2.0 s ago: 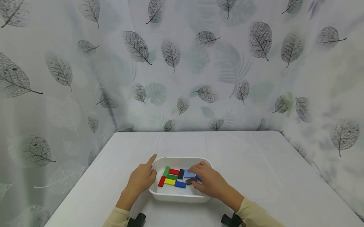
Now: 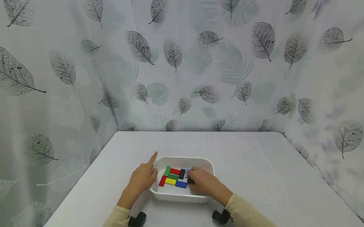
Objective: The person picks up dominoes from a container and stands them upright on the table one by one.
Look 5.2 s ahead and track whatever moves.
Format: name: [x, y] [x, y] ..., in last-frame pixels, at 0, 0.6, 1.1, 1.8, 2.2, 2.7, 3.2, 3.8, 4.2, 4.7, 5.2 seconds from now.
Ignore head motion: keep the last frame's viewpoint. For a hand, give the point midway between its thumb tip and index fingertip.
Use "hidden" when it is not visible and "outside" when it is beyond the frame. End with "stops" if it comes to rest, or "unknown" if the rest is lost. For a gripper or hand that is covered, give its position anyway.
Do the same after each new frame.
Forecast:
brown domino: [191, 181] [191, 180] [191, 180] [191, 176] [191, 174] [193, 172] [192, 170] [193, 168] [195, 163] [199, 159] [204, 156]
right hand: [190, 184] [190, 183] [190, 182] [189, 178] [189, 176] [192, 174] [192, 173] [192, 170] [195, 165] [199, 161] [204, 157]

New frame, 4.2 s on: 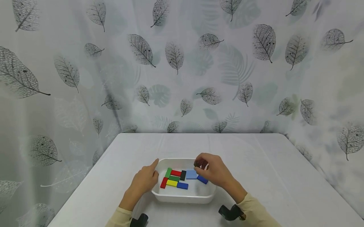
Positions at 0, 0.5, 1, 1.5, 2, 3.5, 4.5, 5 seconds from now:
brown domino: [197, 165] [201, 161] [205, 157] [208, 155] [213, 153] [218, 158] [218, 164] [218, 164]
right hand: [197, 167] [201, 162] [205, 159] [208, 157] [213, 154] [219, 157] [219, 163] [219, 164]

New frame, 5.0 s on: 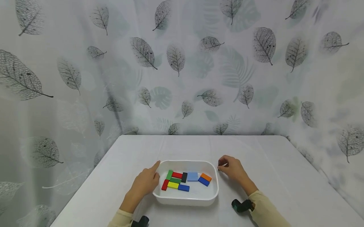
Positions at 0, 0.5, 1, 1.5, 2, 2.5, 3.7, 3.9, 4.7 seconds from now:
right hand: [220, 166] [221, 167] [225, 164] [223, 156] [207, 159] [198, 172] [197, 183] [198, 183] [196, 186]

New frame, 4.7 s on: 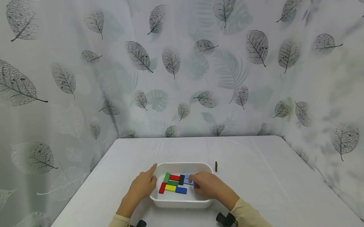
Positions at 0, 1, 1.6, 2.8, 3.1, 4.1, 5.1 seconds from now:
dark blue domino: hidden hidden hidden [196, 186] [196, 186] [193, 182] [193, 177]
right hand: [193, 187] [195, 191] [193, 197] [194, 189] [195, 190] [192, 185] [193, 179]

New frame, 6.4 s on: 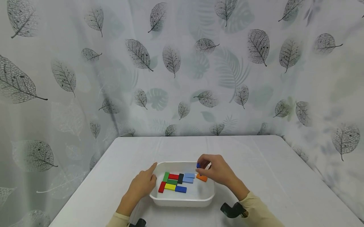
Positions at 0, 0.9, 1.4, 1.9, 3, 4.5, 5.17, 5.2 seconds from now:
dark blue domino: [198, 167] [207, 160] [212, 157] [216, 156] [223, 159] [222, 165] stops
right hand: [198, 168] [206, 161] [212, 158] [217, 155] [224, 157] [223, 165] stops

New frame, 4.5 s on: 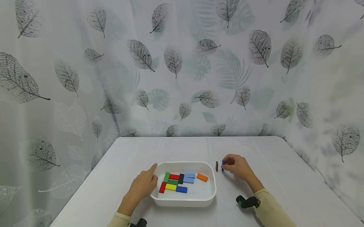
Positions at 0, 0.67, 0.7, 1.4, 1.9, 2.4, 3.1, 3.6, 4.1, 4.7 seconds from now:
right hand: [224, 165] [224, 165] [224, 164] [221, 153] [196, 170] [196, 178] [199, 180] [197, 183] stops

